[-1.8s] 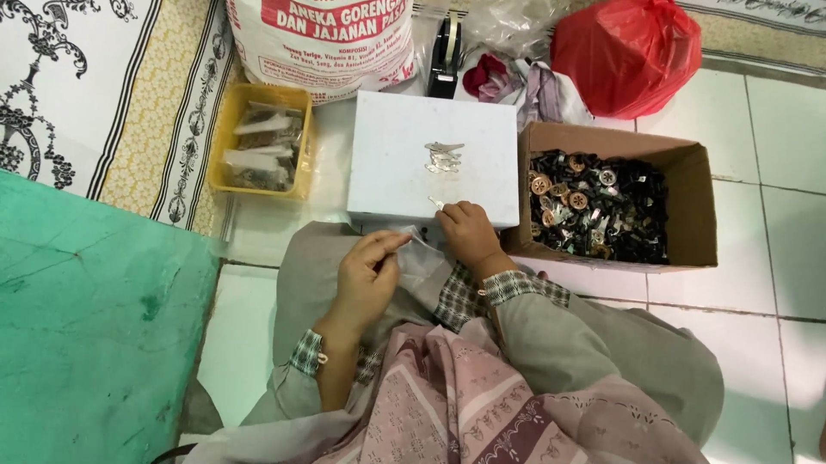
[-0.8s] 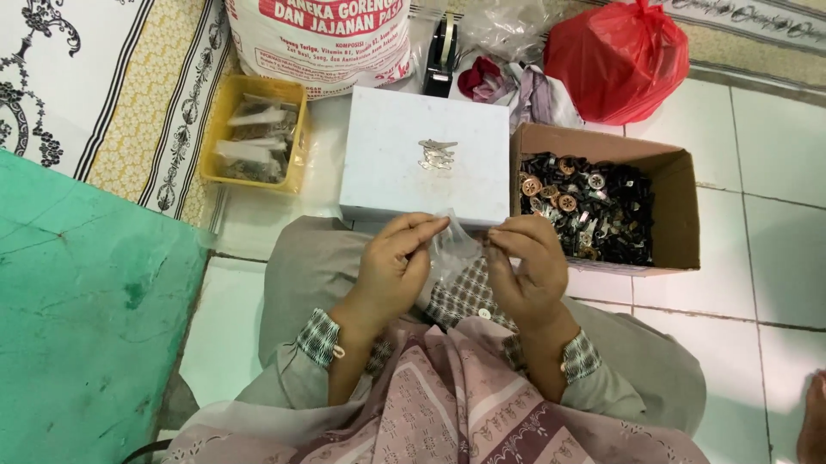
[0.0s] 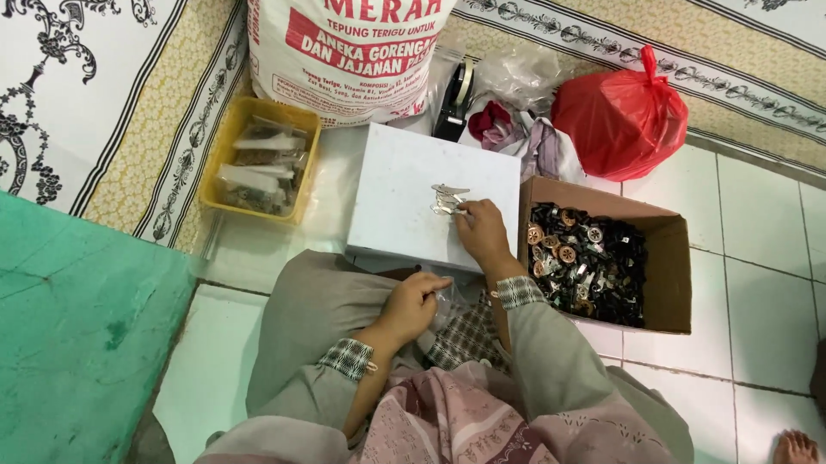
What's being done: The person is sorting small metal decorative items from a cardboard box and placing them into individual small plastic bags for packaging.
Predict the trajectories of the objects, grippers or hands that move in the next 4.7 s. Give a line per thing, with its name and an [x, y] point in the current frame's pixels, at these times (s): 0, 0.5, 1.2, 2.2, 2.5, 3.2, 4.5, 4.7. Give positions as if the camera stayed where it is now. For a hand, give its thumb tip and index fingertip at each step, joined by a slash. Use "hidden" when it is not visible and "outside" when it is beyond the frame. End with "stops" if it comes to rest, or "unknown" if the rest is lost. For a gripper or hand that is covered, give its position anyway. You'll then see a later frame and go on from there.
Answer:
small clear plastic bag: [447, 302] [446, 289] [444, 289] [441, 285] [442, 291] [455, 306] [449, 305] [448, 305]
small silver metal ornament: [454, 210] [453, 198] [455, 218] [443, 241] [450, 221] [470, 315] hidden hidden
small silver metal ornament: hidden hidden hidden hidden hidden [479, 248] [455, 238] [457, 245]
right hand: [461, 217]/[460, 208] [447, 201]/[450, 194] [464, 237]/[468, 234] [453, 254]/[454, 247] [461, 230]/[458, 221] [480, 312]/[472, 305] [459, 248]/[463, 246] [465, 255]/[465, 251]

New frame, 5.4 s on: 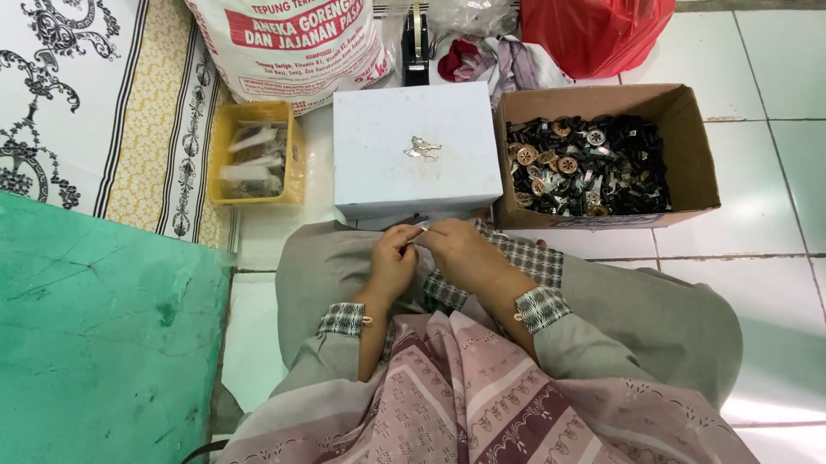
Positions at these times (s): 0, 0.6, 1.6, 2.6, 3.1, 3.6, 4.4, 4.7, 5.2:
small clear plastic bag: [421, 241] [414, 230] [418, 233] [431, 222] [415, 221] [427, 228] [428, 226] [426, 229] [442, 249]
small silver metal ornament: hidden [415, 160] [431, 162] [432, 213] hidden hidden hidden hidden hidden
small silver metal ornament: hidden hidden hidden [429, 152] [429, 152] [435, 153] [423, 198] hidden hidden
left hand: [411, 247]/[425, 230] [386, 225]/[403, 197] [396, 231]/[409, 211] [423, 215]/[438, 191] [395, 222]/[408, 190] [405, 225]/[419, 201] [407, 224]/[417, 198] [415, 234]/[426, 208] [424, 247]/[443, 218]
right hand: [423, 240]/[421, 243] [461, 172]/[459, 167] [439, 169]/[441, 167] [440, 221]/[435, 211] [456, 183]/[452, 180] [448, 162]/[449, 158] [443, 205]/[435, 201] [431, 230]/[424, 226] [469, 192]/[464, 189]

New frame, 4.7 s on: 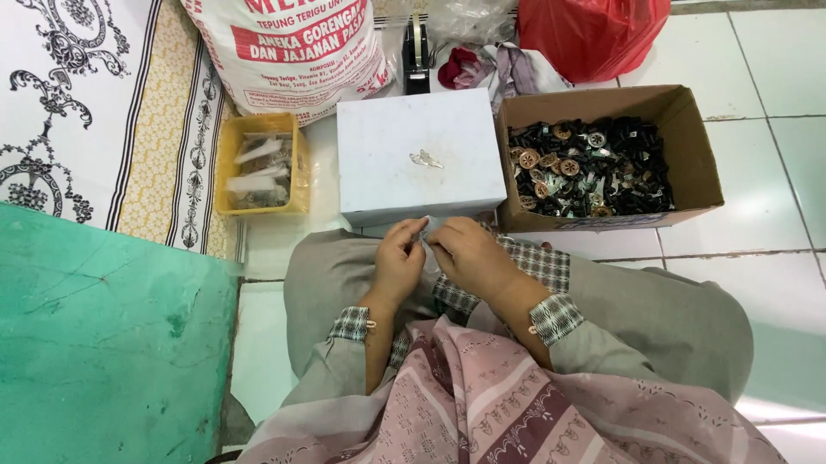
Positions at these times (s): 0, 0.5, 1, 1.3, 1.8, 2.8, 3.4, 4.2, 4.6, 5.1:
small clear plastic bag: [430, 241] [448, 261] [439, 244] [442, 236] [438, 233] [446, 240] [437, 218] [435, 225] [444, 225] [480, 243]
small silver metal ornament: [429, 157] [429, 157] [432, 164] [428, 164] [450, 177] hidden hidden hidden hidden hidden
small silver metal ornament: [421, 161] [421, 161] [421, 161] [421, 161] [421, 161] [421, 161] [409, 153] [435, 212] hidden hidden
left hand: [418, 246]/[429, 219] [430, 260]/[448, 230] [424, 245]/[438, 222] [424, 237]/[438, 214] [422, 234]/[434, 210] [431, 245]/[446, 220] [419, 222]/[431, 197] [422, 223]/[436, 199] [422, 229]/[439, 205] [446, 223]/[459, 172]
right hand: [436, 242]/[428, 238] [471, 202]/[466, 199] [438, 173]/[442, 164] [436, 172]/[439, 169] [463, 185]/[458, 178] [462, 201]/[458, 197] [418, 159]/[422, 151] [455, 217]/[442, 213] [463, 211]/[448, 204] [516, 231]/[513, 233]

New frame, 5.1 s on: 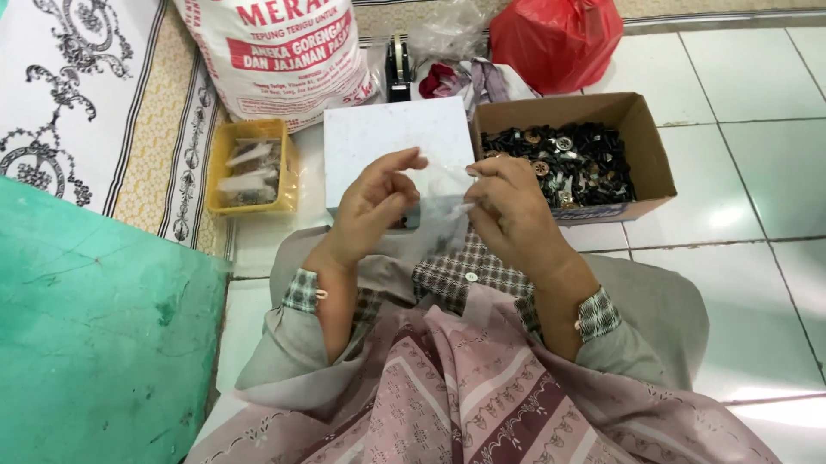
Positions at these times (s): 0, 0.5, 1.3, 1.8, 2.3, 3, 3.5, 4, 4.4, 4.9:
small clear plastic bag: [436, 213] [465, 207] [441, 220] [483, 247] [469, 268] [464, 274] [452, 262] [452, 196] [411, 124] [407, 176]
left hand: [406, 198]/[415, 149] [460, 274]/[463, 267] [457, 264]/[455, 258] [461, 280]/[463, 273] [454, 285]/[456, 278] [452, 269]/[454, 263] [434, 254]/[438, 262] [424, 186]/[424, 182] [384, 128]/[393, 126] [391, 221]/[395, 219]
right hand: [467, 199]/[463, 198] [491, 189]/[510, 158] [466, 249]/[467, 218] [534, 200]/[543, 184] [483, 240]/[491, 239] [532, 244]/[499, 203] [471, 255]/[468, 230] [467, 174]/[466, 169] [433, 140]/[431, 132] [427, 222]/[425, 216]

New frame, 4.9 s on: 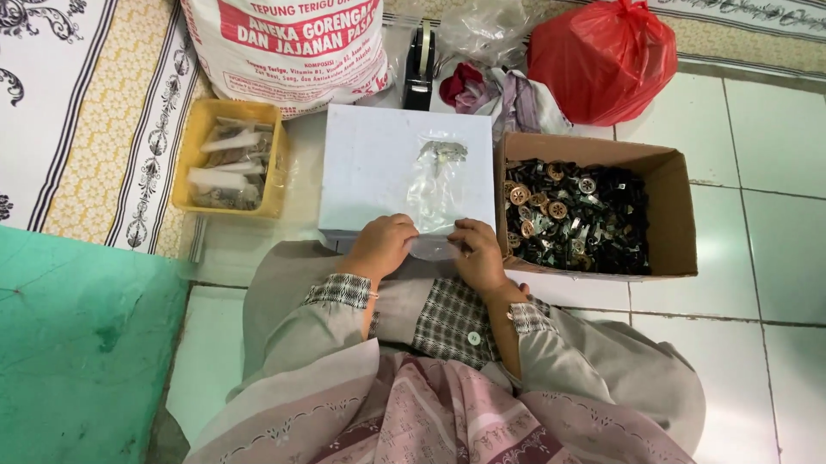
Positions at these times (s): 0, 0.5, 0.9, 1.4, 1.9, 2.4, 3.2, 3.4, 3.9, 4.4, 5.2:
small clear plastic bag: [438, 187] [439, 182] [441, 185] [440, 190] [443, 192] [444, 194] [442, 199] [444, 199] [442, 204] stops
left hand: [410, 239]/[415, 235] [414, 234]/[414, 233] [415, 231]/[418, 224] [434, 237]/[429, 243] [427, 242]/[426, 243] [427, 239]/[428, 235] [430, 251]/[432, 242] [430, 248]/[430, 242] [431, 242]/[434, 236] [435, 256]/[432, 245] [430, 236]/[435, 235]

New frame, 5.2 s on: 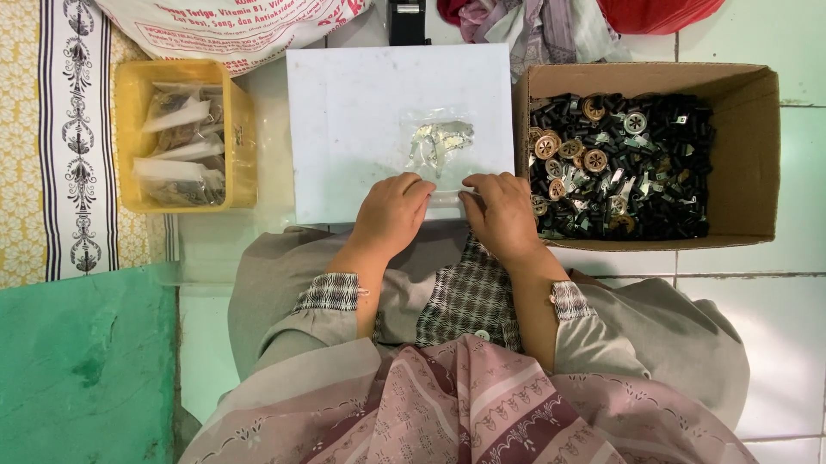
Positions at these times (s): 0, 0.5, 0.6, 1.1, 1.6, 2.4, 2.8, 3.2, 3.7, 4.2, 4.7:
small clear plastic bag: [440, 155] [439, 155] [438, 154] [441, 168] [442, 166] [455, 149] [447, 139] [456, 139] [463, 139] [456, 138] [457, 132]
left hand: [426, 191]/[432, 189] [432, 201]/[432, 197] [430, 195]/[430, 196] [430, 193]/[430, 186] [458, 245]/[452, 197] [456, 212]/[456, 177] [455, 200]/[450, 165] [464, 200]/[458, 169] [472, 202]/[467, 172] [471, 204]/[468, 172] [468, 190]/[463, 162]
right hand: [463, 197]/[465, 182] [458, 197]/[460, 189] [449, 207]/[456, 191] [463, 200]/[465, 182] [466, 196]/[468, 188] outside outside outside outside outside/[452, 6] outside

